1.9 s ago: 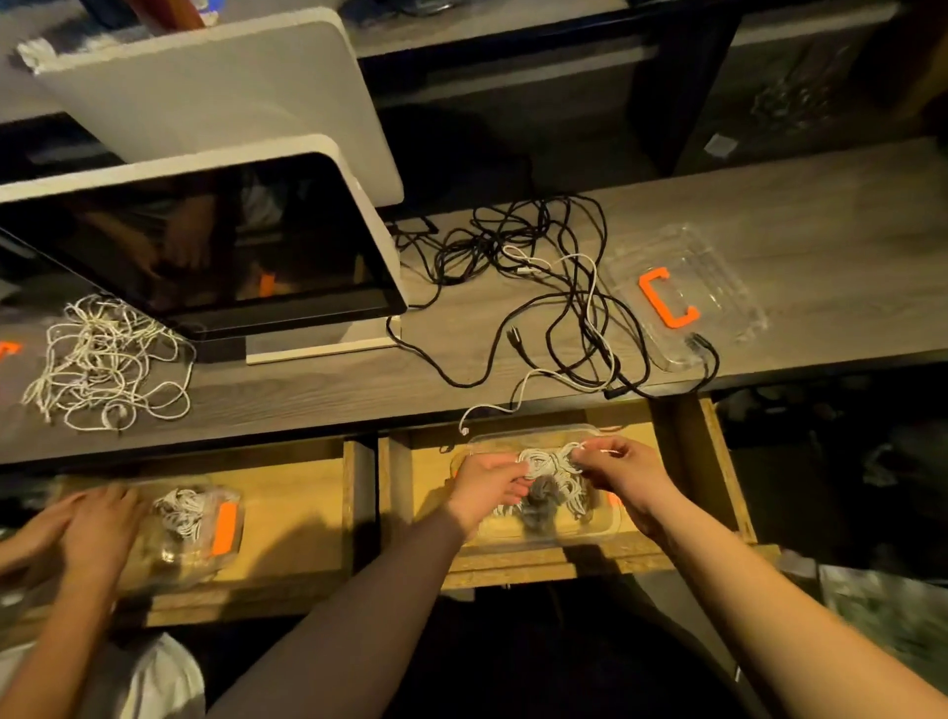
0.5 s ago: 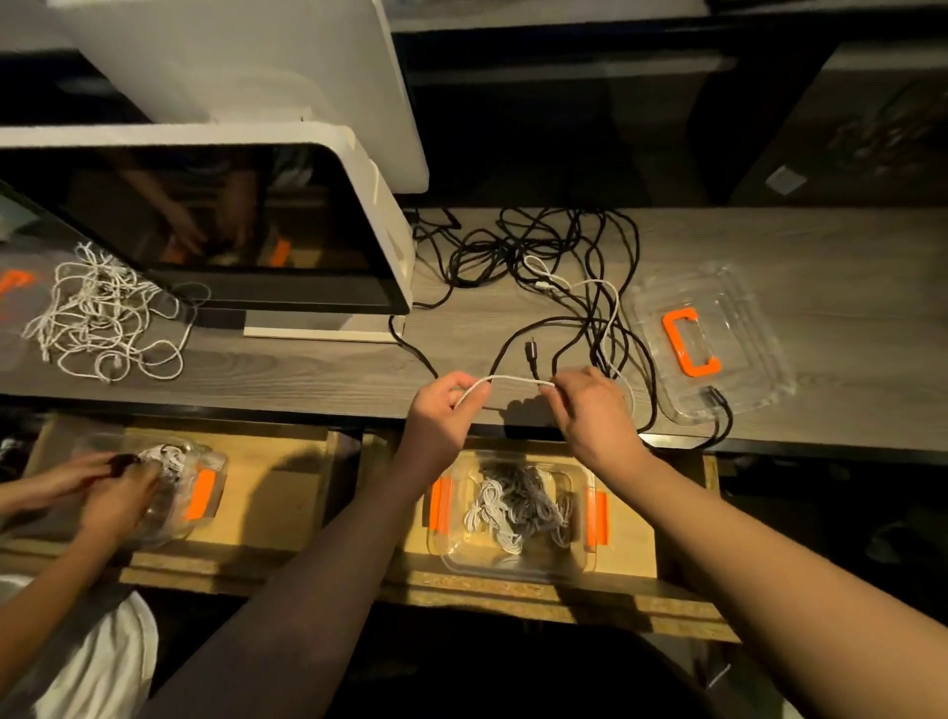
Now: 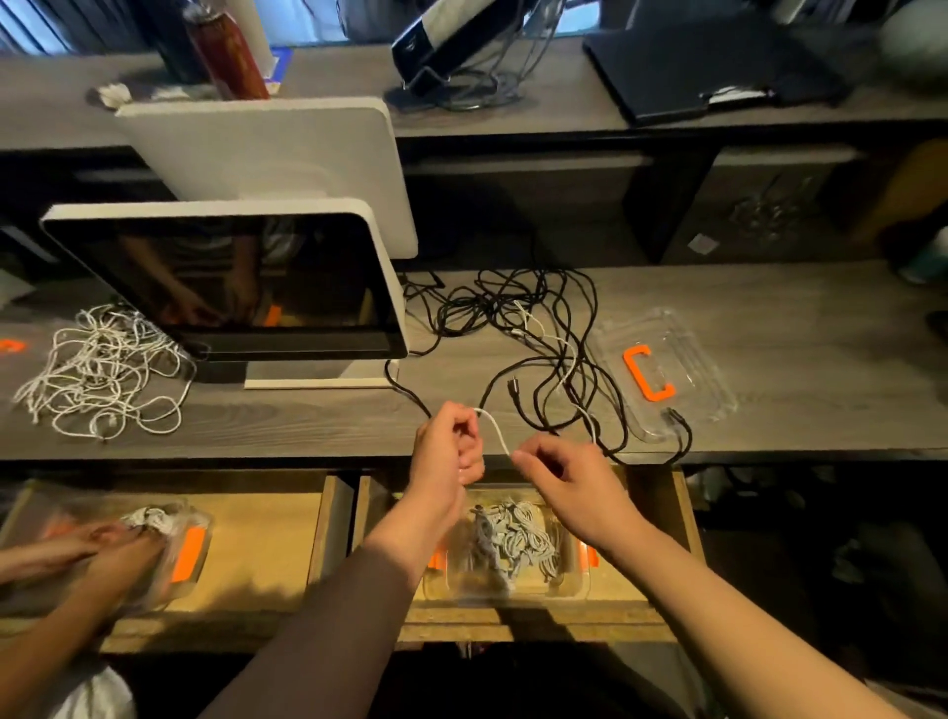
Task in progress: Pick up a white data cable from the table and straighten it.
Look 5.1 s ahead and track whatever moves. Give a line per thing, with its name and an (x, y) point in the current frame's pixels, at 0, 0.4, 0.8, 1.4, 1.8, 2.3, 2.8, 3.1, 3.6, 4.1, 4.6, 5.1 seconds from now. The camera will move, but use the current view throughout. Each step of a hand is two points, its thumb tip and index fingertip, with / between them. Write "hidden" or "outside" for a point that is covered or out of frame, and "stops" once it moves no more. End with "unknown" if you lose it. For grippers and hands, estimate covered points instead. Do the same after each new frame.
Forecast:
white data cable: (496, 427) (514, 446) (547, 396) (564, 393) (597, 363) (593, 381) (579, 389) (564, 394) (562, 388) (604, 444) (644, 391) (618, 412)
left hand: (473, 414)/(470, 430) (499, 406)/(521, 429) (526, 363)/(570, 365) (527, 313)/(574, 321) (540, 297)/(586, 335) (596, 333)/(619, 417) (587, 374)/(623, 397) (545, 344)/(592, 342) (534, 309)/(586, 312) (619, 304)/(637, 340) (646, 335)/(654, 426) (651, 403)/(657, 437)
right hand: (510, 454)/(507, 468) (522, 464)/(508, 470) (557, 438)/(542, 439) (585, 425)/(582, 445) (545, 451)/(536, 463) (578, 395)/(616, 386) (642, 384)/(646, 392) (619, 422)/(613, 427) (597, 451)/(586, 472) (606, 445)/(589, 456) (640, 399)/(656, 401) (664, 398)/(664, 405)

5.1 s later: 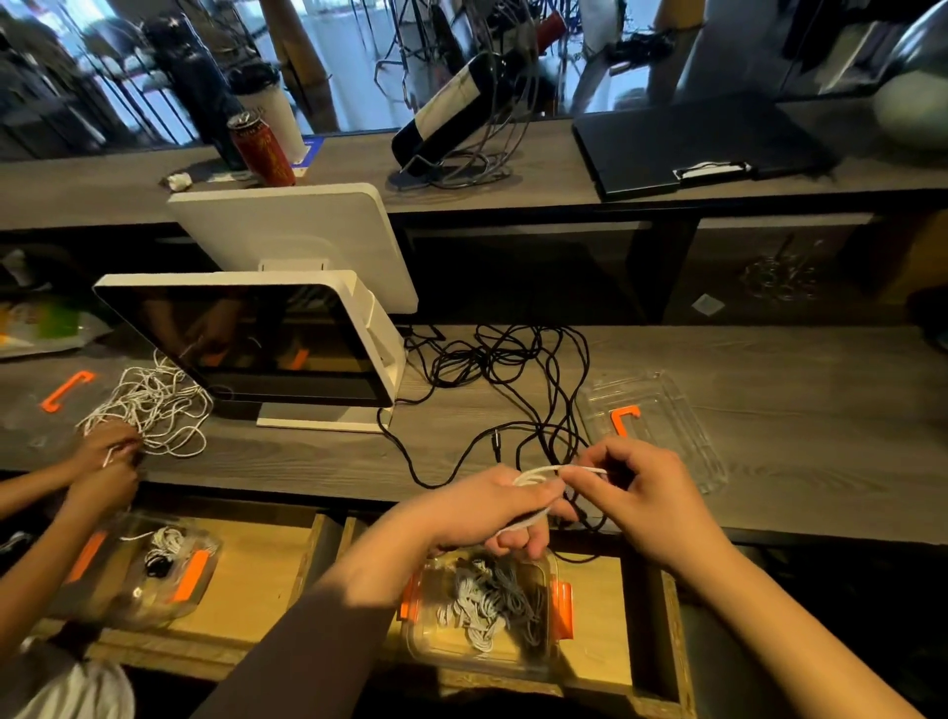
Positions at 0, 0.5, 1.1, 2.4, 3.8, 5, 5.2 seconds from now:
white data cable: (536, 480) (490, 439) (462, 448) (524, 447) (457, 429) (511, 497) (496, 476)
left hand: (559, 474)/(576, 508) (476, 393)/(523, 399) (433, 389)/(480, 388) (521, 446)/(546, 465) (477, 401)/(501, 413) (528, 452)/(558, 475) (498, 420)/(533, 463)
right hand: (563, 471)/(572, 477) (561, 483)/(556, 504) (506, 516)/(503, 539) (574, 465)/(580, 502) (469, 546)/(454, 556) (546, 478)/(534, 511) (592, 457)/(572, 468)

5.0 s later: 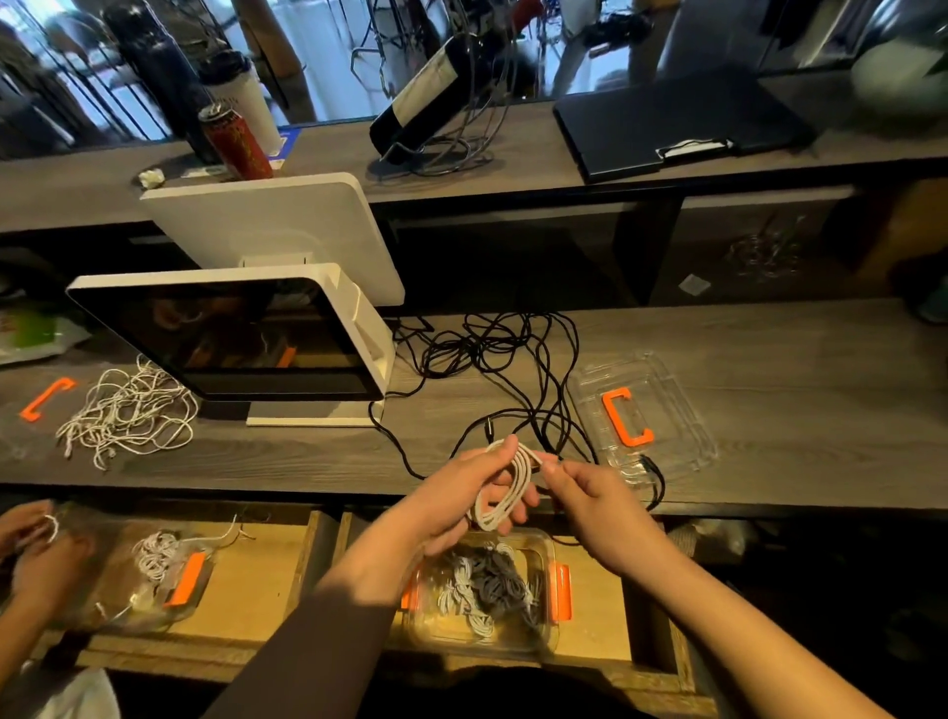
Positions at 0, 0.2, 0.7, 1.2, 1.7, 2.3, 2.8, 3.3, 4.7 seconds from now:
white data cable: (505, 483) (490, 463) (501, 430) (509, 434) (524, 460) (490, 453) (481, 473) (502, 499) (413, 482)
left hand: (521, 438)/(552, 459) (489, 407)/(526, 448) (502, 377)/(543, 409) (514, 389)/(542, 392) (510, 407)/(513, 457) (475, 398)/(480, 445) (467, 424)/(451, 476) (494, 409)/(490, 487) (445, 399)/(451, 447)
right hand: (539, 463)/(529, 496) (584, 440)/(564, 452) (517, 439)/(498, 460) (514, 454)/(511, 472) (518, 473)/(512, 487) (510, 476)/(505, 504) (470, 524)/(486, 558) (502, 452)/(524, 464) (390, 470)/(409, 469)

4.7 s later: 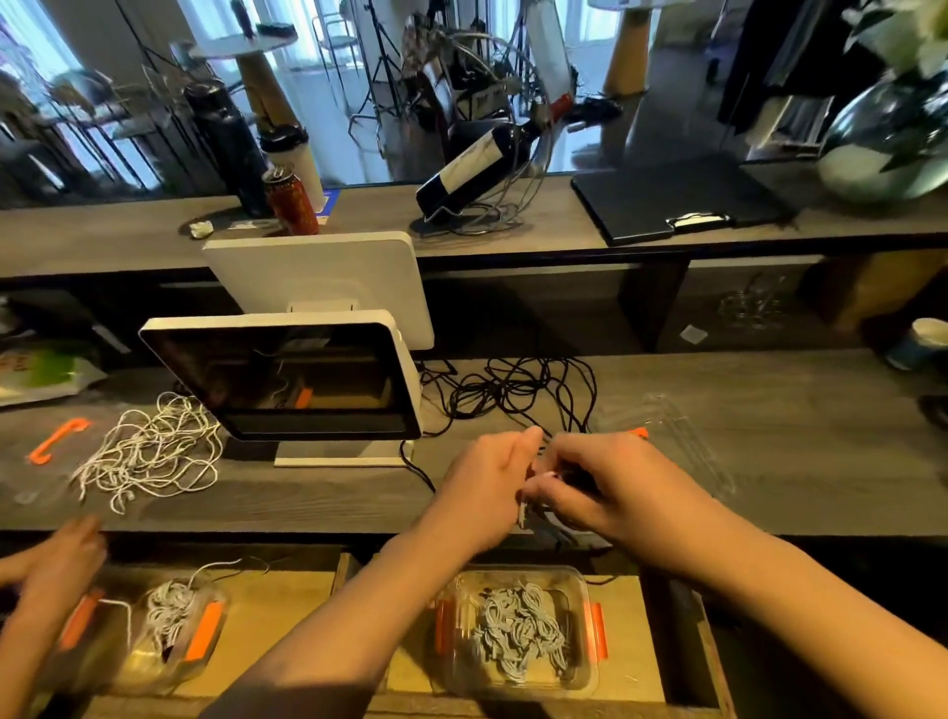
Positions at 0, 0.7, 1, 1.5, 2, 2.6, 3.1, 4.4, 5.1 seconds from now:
white data cable: (526, 501) (567, 478) (552, 489) (524, 489) (539, 501) (587, 570) (590, 509) (591, 538) (551, 533)
left hand: (541, 429)/(547, 472) (541, 481)/(548, 462) (536, 478)/(539, 456) (522, 472)/(525, 450) (511, 498)/(542, 486) (568, 557)/(581, 539) (563, 495)/(565, 476) (577, 545)/(605, 516) (537, 532)/(556, 530)
right hand: (521, 487)/(529, 487) (561, 474)/(544, 488) (541, 515)/(527, 530) (549, 515)/(512, 515) (593, 509)/(528, 488) (591, 497)/(597, 492) (593, 541)/(579, 552) (594, 523)/(586, 511) (554, 531)/(554, 510)

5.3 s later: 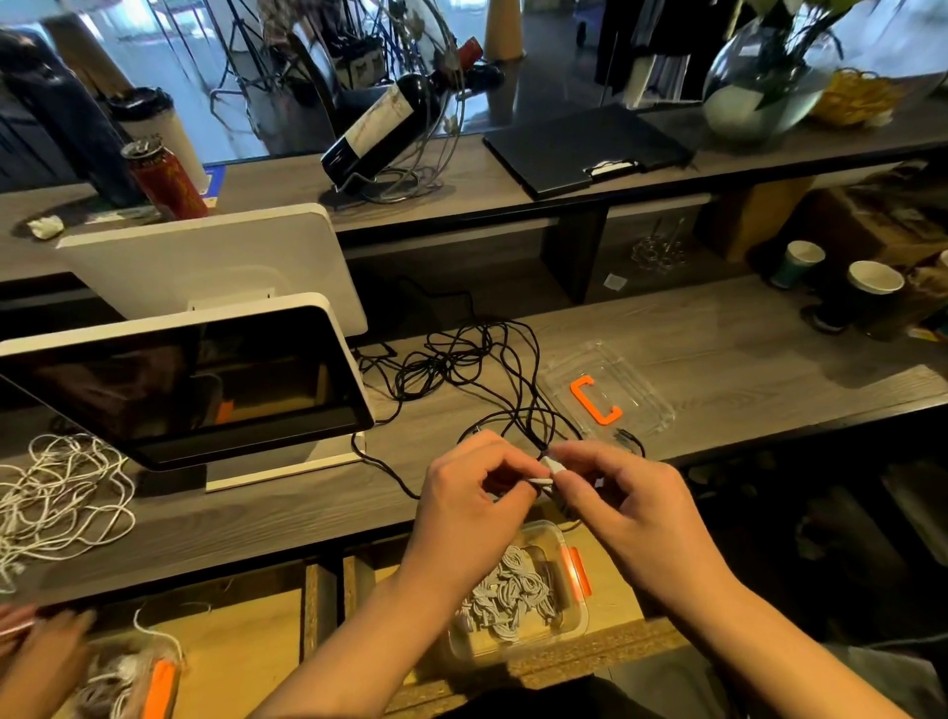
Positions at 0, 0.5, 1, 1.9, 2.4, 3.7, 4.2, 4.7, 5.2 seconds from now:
white data cable: (548, 474) (558, 475) (566, 467) (567, 489) (567, 490) (514, 469) (521, 456) (511, 442) (506, 453)
left hand: (531, 477)/(550, 468) (539, 477)/(551, 450) (559, 478)/(571, 452) (552, 490)/(549, 473) (559, 491)/(557, 479) (516, 463)/(500, 494) (528, 468)/(518, 492) (518, 460)/(516, 486) (505, 462)/(508, 488)
right hand: (556, 483)/(542, 444) (563, 483)/(547, 451) (587, 473)/(567, 452) (579, 470)/(562, 468) (572, 469)/(550, 472) (514, 473)/(505, 469) (528, 454)/(518, 459) (515, 442)/(507, 454) (496, 443)/(510, 464)

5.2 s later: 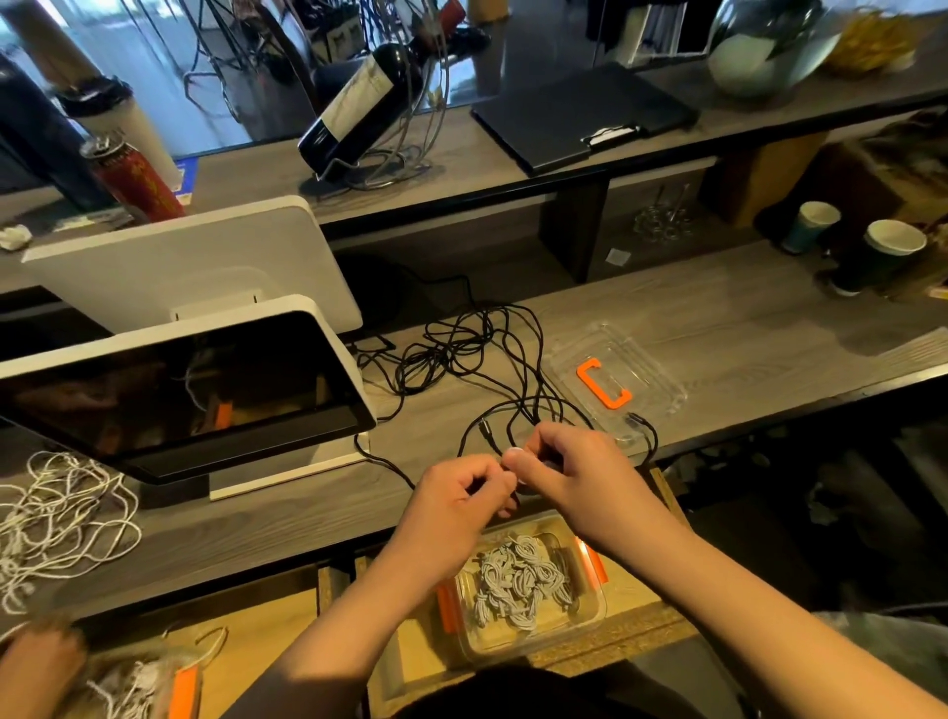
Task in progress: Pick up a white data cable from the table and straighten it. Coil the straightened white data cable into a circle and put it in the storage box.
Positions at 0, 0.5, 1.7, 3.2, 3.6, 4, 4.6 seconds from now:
white data cable: (514, 463) (514, 485) (526, 554) hidden hidden hidden hidden
black data cable: (526, 409) (526, 409) (526, 409) (536, 401) (525, 401) (509, 354) (516, 338)
left hand: (514, 472)/(518, 500) (486, 467)/(482, 476) (499, 511)/(513, 509) (540, 420)/(538, 417) (539, 391)/(545, 387) (504, 351)/(509, 350) (493, 338)/(506, 341)
right hand: (503, 454)/(519, 474) (495, 502)/(495, 482) (572, 514)/(585, 496) (580, 487)/(574, 473) (521, 405)/(516, 394) (538, 356)/(535, 366) (538, 335)/(538, 357)

